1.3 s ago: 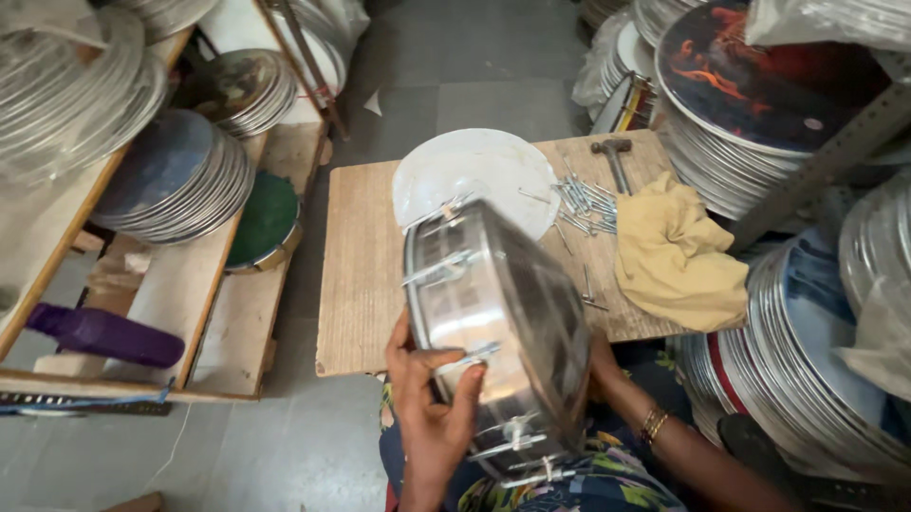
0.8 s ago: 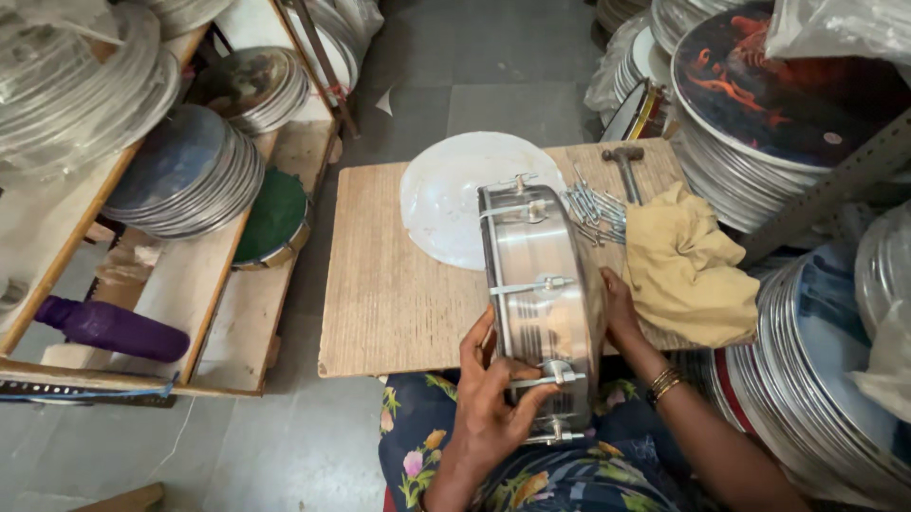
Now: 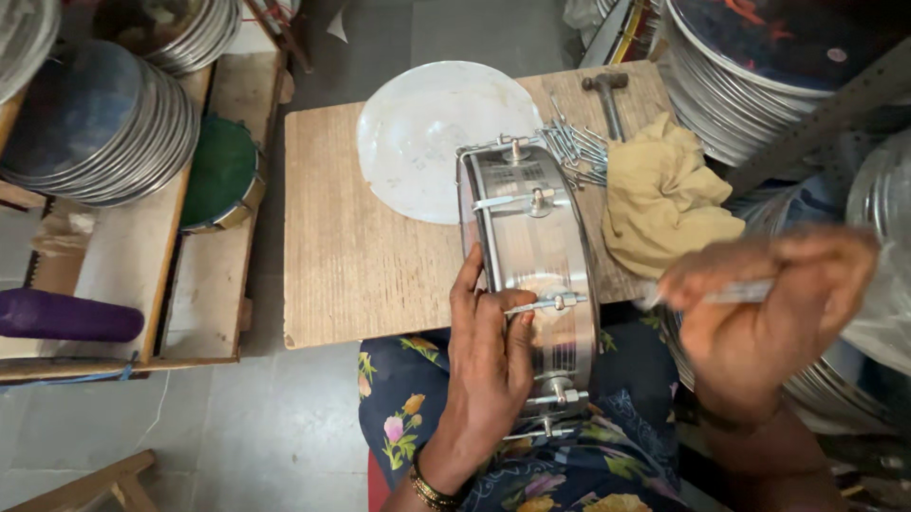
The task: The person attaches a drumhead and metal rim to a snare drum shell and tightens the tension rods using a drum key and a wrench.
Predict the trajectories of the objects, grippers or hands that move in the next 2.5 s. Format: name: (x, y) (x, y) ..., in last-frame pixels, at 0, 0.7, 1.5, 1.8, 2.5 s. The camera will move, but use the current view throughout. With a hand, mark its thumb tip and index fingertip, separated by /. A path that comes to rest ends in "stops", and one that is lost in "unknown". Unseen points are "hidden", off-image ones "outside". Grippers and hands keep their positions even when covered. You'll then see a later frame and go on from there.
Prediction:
chrome snare drum: (527, 284) (531, 276) (527, 267) (519, 271) (512, 273)
small metal wrench: (716, 293) (604, 303) (675, 269) (647, 290) hidden
left hand: (521, 312)/(526, 296) (535, 308)/(538, 288) (520, 290)/(525, 271) (512, 293)/(517, 274) (492, 282)/(490, 258)
right hand: (787, 264)/(762, 241) (628, 365)/(626, 322) (777, 242)/(737, 211) (675, 262)/(643, 241) (519, 287)/(514, 251)

